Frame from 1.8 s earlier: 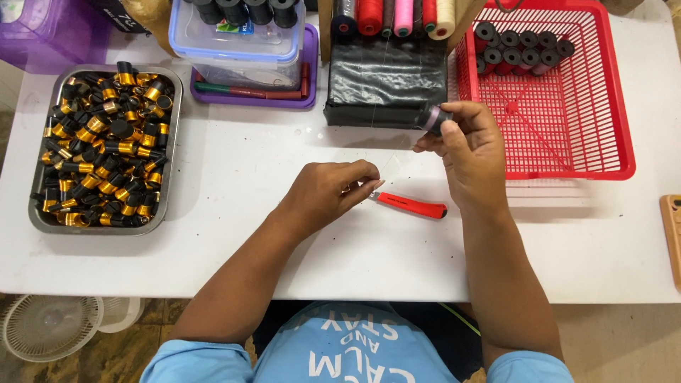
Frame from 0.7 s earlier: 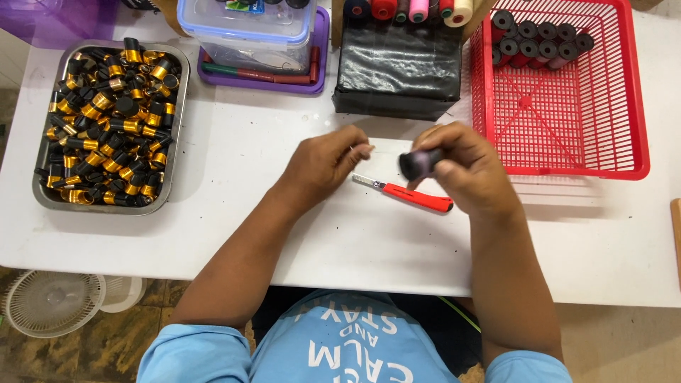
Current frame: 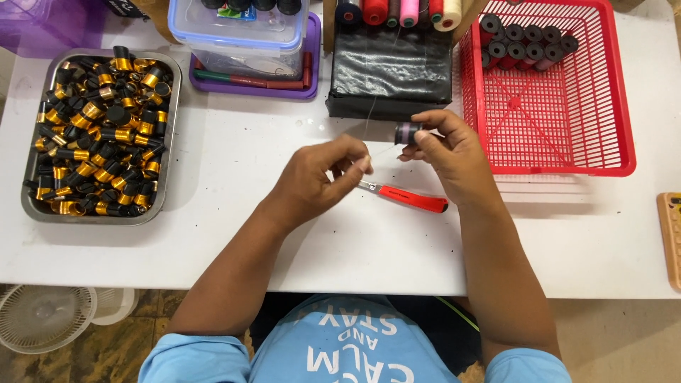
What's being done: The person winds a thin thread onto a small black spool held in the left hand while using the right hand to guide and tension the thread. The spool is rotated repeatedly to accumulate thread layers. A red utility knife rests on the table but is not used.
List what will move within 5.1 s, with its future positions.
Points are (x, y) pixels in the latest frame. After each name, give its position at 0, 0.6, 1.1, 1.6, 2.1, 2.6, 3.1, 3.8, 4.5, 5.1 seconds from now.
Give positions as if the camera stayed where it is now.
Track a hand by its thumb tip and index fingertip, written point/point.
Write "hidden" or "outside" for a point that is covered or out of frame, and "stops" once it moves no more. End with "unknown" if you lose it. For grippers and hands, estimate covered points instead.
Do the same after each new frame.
small black spool with purple thread band: (409, 134) (380, 158) (395, 159) (428, 114) (400, 121) (390, 135) (384, 155) (369, 128) (363, 136) (364, 138)
left hand: (369, 166)/(369, 163) (341, 121)/(342, 126) (347, 129)/(350, 131) (372, 166)/(376, 157) (368, 155)/(373, 150) (366, 146)/(364, 141) (360, 153)/(359, 152) (351, 113)/(350, 110) (330, 103)/(329, 105) (326, 109)/(324, 110)
right hand: (418, 134)/(415, 117) (390, 169)/(383, 145) (409, 162)/(401, 137) (444, 119)/(441, 104) (413, 125)/(413, 112) (398, 140)/(397, 122) (392, 161)/(389, 147) (377, 133)/(374, 115) (370, 135)/(365, 119) (371, 133)/(365, 121)

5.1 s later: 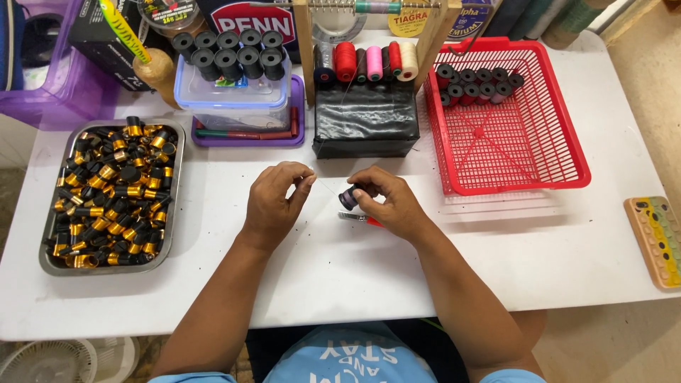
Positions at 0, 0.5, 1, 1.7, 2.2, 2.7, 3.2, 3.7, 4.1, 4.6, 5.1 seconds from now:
small black spool with purple thread band: (350, 198) (350, 194) (348, 197) (353, 202) (413, 153) (362, 182) (349, 204) (396, 182) (411, 152) (353, 198) (352, 203)
left hand: (312, 177)/(311, 178) (303, 173)/(302, 175) (306, 168)/(305, 169) (326, 181)/(326, 179) (357, 219)/(363, 211) (330, 194)/(329, 191) (313, 174)/(312, 176) (340, 200)/(340, 188) (353, 221)/(359, 217) (318, 186)/(317, 187) (310, 175)/(309, 175)
right hand: (356, 193)/(349, 182) (357, 194)/(351, 180) (357, 201)/(352, 183) (366, 206)/(361, 187) (425, 158)/(423, 142) (370, 187)/(367, 170) (360, 208)/(353, 192) (414, 182)/(404, 165) (422, 154)/(420, 143) (363, 202)/(357, 184) (362, 210)/(355, 191)

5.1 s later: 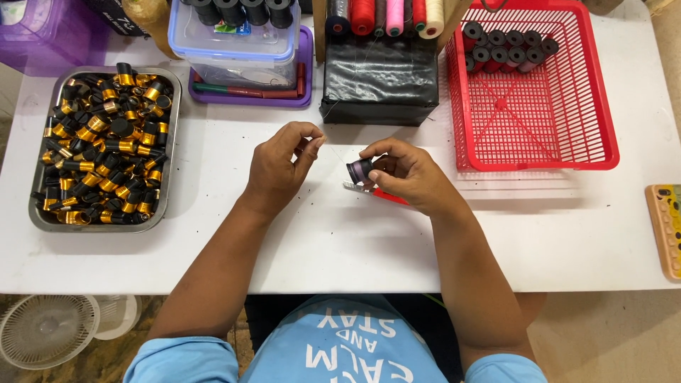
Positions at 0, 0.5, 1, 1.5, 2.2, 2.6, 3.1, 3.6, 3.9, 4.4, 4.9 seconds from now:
small black spool with purple thread band: (361, 170) (388, 167) (418, 125) (406, 127) (360, 170) (362, 172) (420, 137) (413, 123) (371, 149) (353, 169) (355, 174)
left hand: (318, 137)/(316, 137) (332, 148)/(329, 147) (360, 184)/(361, 179) (361, 189)/(369, 185) (326, 144)/(326, 146) (330, 147)/(330, 148) (351, 178)/(355, 149) (362, 185)/(366, 181) (342, 161)/(340, 159) (323, 139)/(322, 140) (327, 140)/(326, 141)
right hand: (371, 178)/(364, 158) (400, 166)/(389, 147) (436, 126)/(430, 113) (419, 128)/(417, 117) (370, 178)/(366, 157) (371, 178)/(367, 159) (437, 143)/(433, 124) (424, 125)/(424, 113) (379, 153)/(378, 135) (364, 172)/(358, 156) (363, 180)/(357, 162)

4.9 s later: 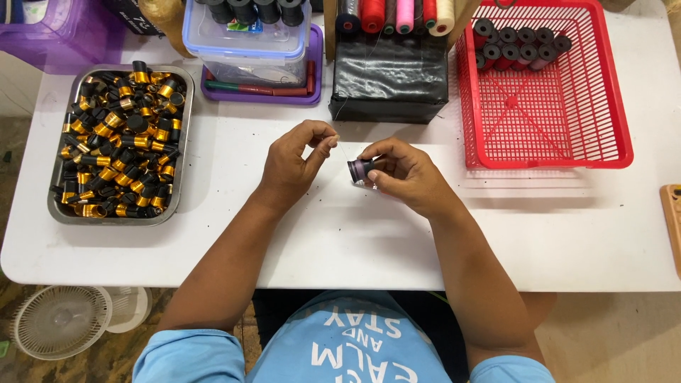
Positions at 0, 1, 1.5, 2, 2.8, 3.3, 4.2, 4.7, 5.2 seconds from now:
small black spool with purple thread band: (362, 170) (400, 133) (368, 162) (367, 173) (427, 123) (387, 145) (366, 177) (383, 169) (410, 138)
left hand: (334, 137)/(333, 137) (363, 179)/(365, 175) (333, 139)/(334, 144) (334, 140)/(334, 143) (363, 193)/(369, 181) (355, 175)/(356, 172) (333, 139)/(336, 140) (339, 147)/(339, 146) (358, 165)/(359, 159)
right hand: (370, 176)/(364, 158) (410, 135)/(410, 121) (376, 167)/(373, 149) (376, 177)/(371, 158) (441, 127)/(441, 112) (396, 146)/(395, 130) (374, 184)/(369, 164) (393, 175)/(390, 156) (427, 142)/(420, 125)

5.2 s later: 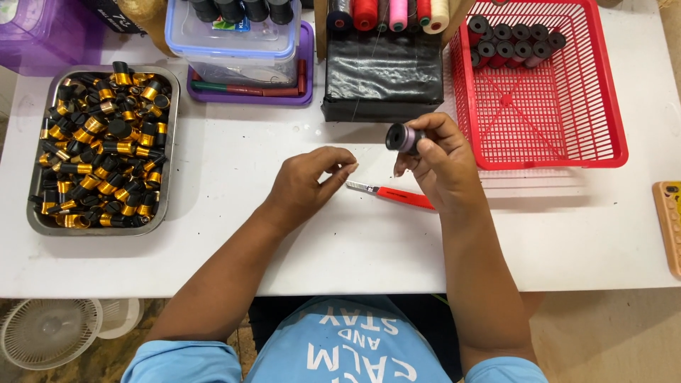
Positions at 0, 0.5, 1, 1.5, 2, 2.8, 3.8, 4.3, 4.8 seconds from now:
small black spool with purple thread band: (403, 138) (381, 142) (361, 169) (363, 162) (366, 166) (368, 173) (377, 174) (378, 178) (375, 180)
left hand: (351, 166)/(353, 160) (359, 175)/(362, 171) (345, 160)/(348, 158) (346, 168)/(354, 145) (354, 174)/(361, 156) (357, 166)/(364, 173) (363, 187)/(370, 152) (362, 188)/(364, 164) (365, 197)/(366, 144)
right hand: (421, 143)/(413, 125) (393, 142)/(390, 132) (368, 171)/(366, 155) (375, 164)/(370, 148) (359, 180)/(365, 145) (364, 178)/(363, 165) (368, 190)/(378, 154) (373, 186)/(375, 169) (374, 192)/(370, 162)

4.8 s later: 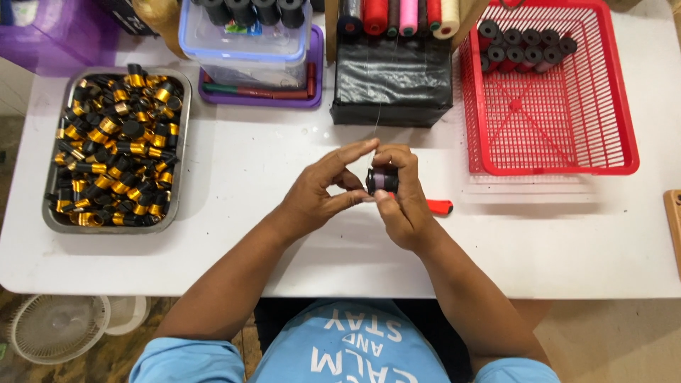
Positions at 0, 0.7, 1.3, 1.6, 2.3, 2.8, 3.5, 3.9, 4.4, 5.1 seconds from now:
small black spool with purple thread band: (382, 181) (371, 179) (416, 145) (431, 130) (361, 185) (447, 129) (376, 159) (361, 174) (366, 177) (432, 123)
left hand: (371, 198)/(373, 144) (363, 194)/(370, 159) (366, 184)/(375, 169) (374, 195)/(376, 190) (328, 142)/(326, 149) (366, 187)/(369, 167) (333, 153)/(335, 157) (321, 132)/(323, 137) (331, 136)/(331, 140) (369, 185)/(372, 180)
right hand: (381, 193)/(377, 163) (374, 195)/(373, 163) (434, 155)/(426, 139) (445, 130)/(444, 124) (368, 192)/(364, 173) (467, 133)/(461, 120) (384, 165)/(382, 145) (370, 184)/(363, 163) (378, 184)/(372, 168) (442, 126)/(444, 112)

